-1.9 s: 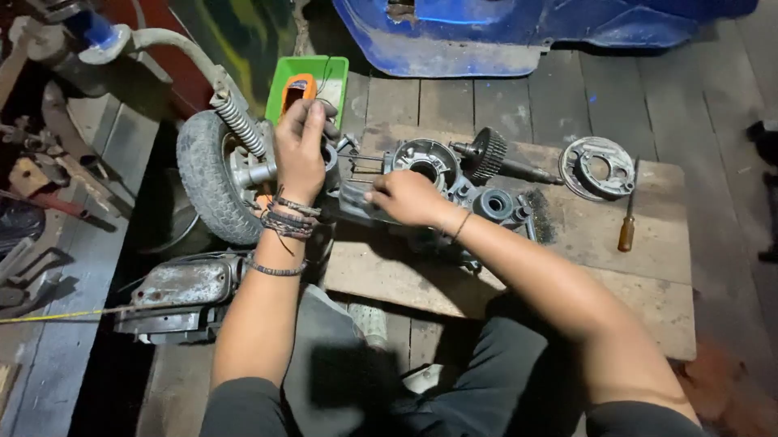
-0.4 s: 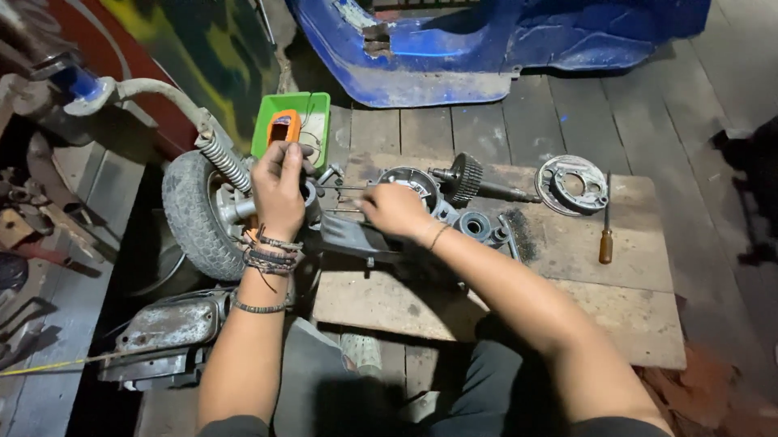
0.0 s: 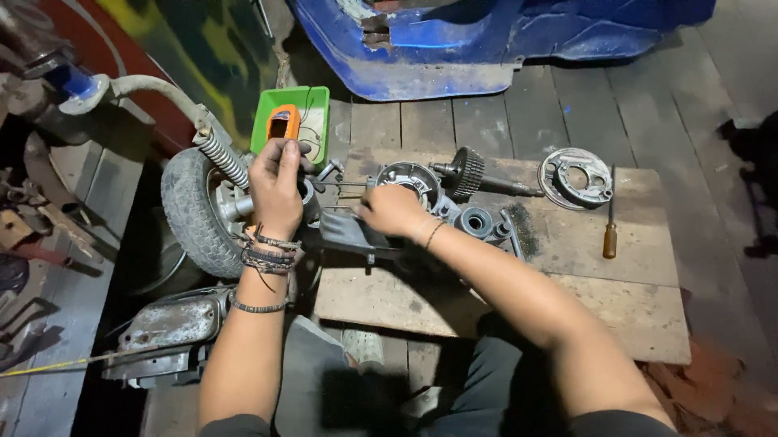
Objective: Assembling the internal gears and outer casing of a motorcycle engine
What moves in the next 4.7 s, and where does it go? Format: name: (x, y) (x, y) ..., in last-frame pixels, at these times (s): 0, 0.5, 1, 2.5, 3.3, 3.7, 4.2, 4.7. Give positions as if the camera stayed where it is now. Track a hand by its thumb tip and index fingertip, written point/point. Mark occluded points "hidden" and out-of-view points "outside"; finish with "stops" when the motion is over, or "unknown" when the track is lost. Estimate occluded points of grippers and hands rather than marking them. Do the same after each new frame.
small grey piece of sandpaper: hidden hidden (336, 209) hidden (361, 222) (343, 210) (343, 202) (337, 209)
right hand: (356, 211)/(367, 214) (337, 200)/(345, 207) (337, 216)/(345, 219) (393, 227)/(398, 224) (356, 230)/(367, 224) (345, 216)/(357, 217) (339, 209)/(343, 212) (334, 218)/(346, 214)

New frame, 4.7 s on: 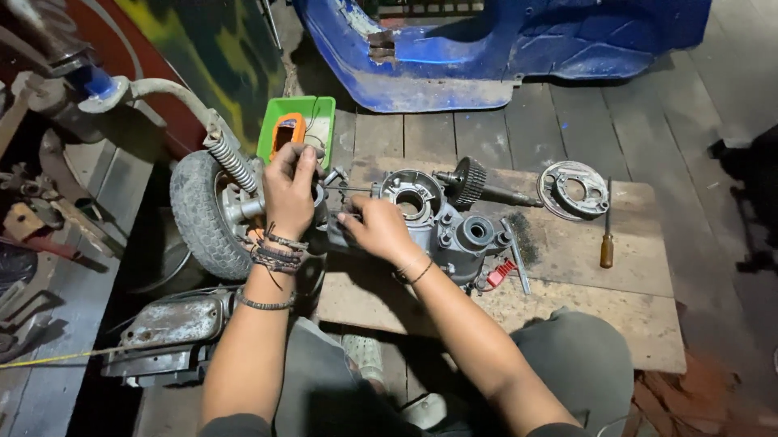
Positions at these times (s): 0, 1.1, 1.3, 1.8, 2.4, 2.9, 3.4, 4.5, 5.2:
small grey piece of sandpaper: (345, 212) (362, 199) (352, 208) (358, 199) (356, 206) (360, 199) (343, 214) (361, 216) (357, 221)
right hand: (342, 221)/(353, 218) (354, 200)/(359, 200) (343, 211)/(350, 215) (352, 200)/(357, 201) (350, 210)/(356, 209) (348, 199)/(352, 198) (338, 220)/(350, 220) (352, 223)/(360, 223) (343, 230)/(352, 228)

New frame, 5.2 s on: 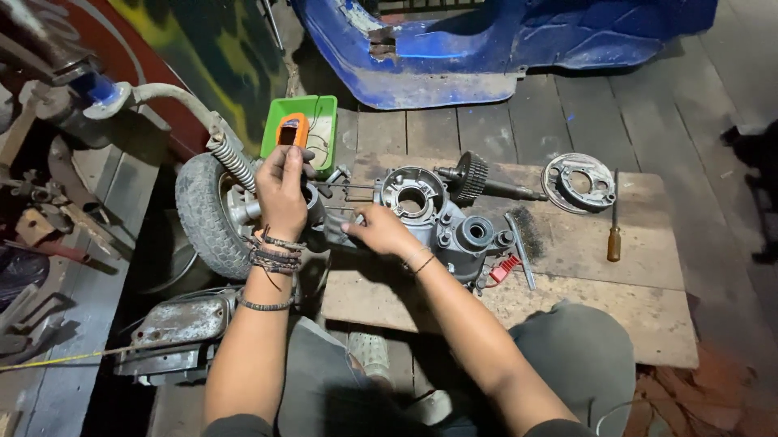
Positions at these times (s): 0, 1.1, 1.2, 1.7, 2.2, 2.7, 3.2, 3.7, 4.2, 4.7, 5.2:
small grey piece of sandpaper: (356, 220) (370, 204) (368, 206) (353, 215) (349, 206) (352, 211) (350, 211) (349, 209) (351, 210) (351, 211) (360, 211)
right hand: (342, 228)/(352, 226) (365, 210)/(374, 208) (354, 216)/(363, 213) (338, 220)/(349, 225) (341, 208)/(350, 220) (345, 216)/(355, 222) (344, 217)/(352, 217) (338, 210)/(341, 215) (339, 211)/(343, 221) (337, 214)/(343, 223) (345, 215)/(353, 219)

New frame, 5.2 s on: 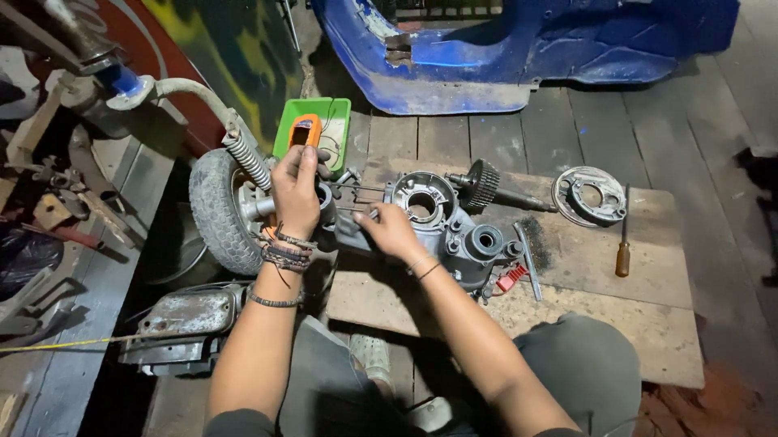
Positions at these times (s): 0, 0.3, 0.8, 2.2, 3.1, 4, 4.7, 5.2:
small grey piece of sandpaper: (371, 214) (369, 201) (358, 207) (380, 200) (380, 201) (363, 194) (363, 197) hidden
left hand: (309, 147)/(327, 157) (311, 147)/(328, 158) (310, 146)/(327, 157) (312, 148)/(328, 158) (310, 145)/(328, 156) (308, 139)/(329, 150) (305, 132)/(330, 146) (289, 138)/(300, 137)
right hand: (357, 217)/(363, 221) (356, 195)/(353, 199) (349, 212)/(360, 217) (370, 204)/(378, 205) (372, 207)/(384, 210) (353, 195)/(359, 198) (360, 206)/(368, 211) (361, 215)/(368, 219)

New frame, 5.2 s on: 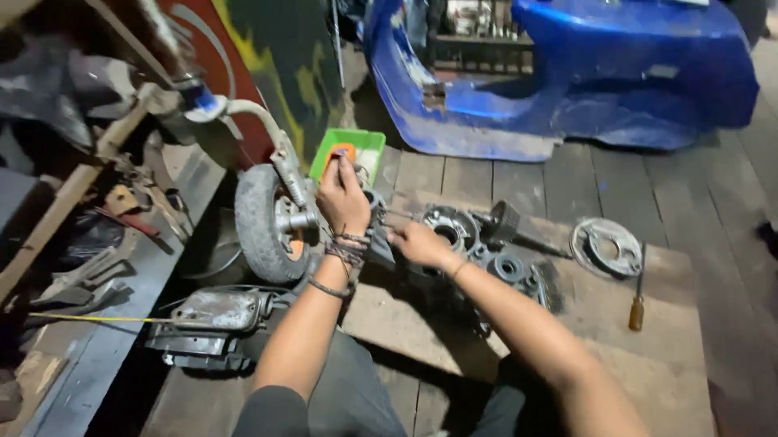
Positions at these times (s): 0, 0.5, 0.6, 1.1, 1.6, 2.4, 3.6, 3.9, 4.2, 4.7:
left hand: (342, 160)/(350, 160) (327, 165)/(351, 179) (329, 162)/(351, 179) (309, 163)/(338, 175) (323, 190)/(337, 190) (327, 182)/(353, 193) (322, 182)/(353, 201) (318, 182)/(350, 203) (322, 180)/(352, 197) (323, 176)/(355, 198)

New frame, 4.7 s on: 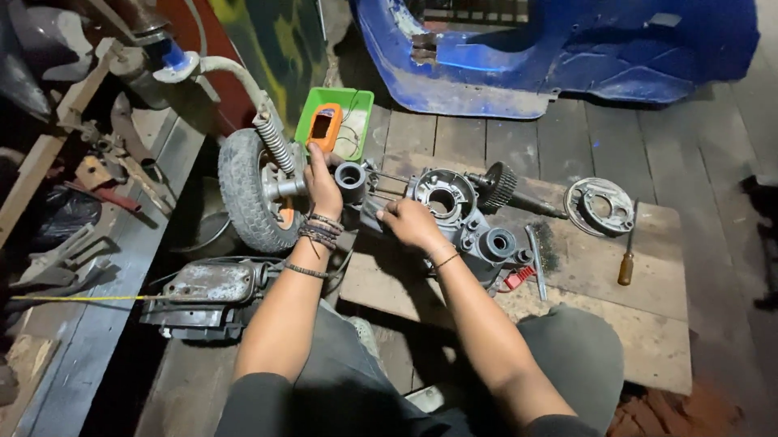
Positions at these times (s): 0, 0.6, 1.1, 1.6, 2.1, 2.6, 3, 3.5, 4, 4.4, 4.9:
small grey piece of sandpaper: hidden hidden hidden hidden hidden (370, 209) (380, 219) (372, 206) (389, 220) (381, 196) hidden

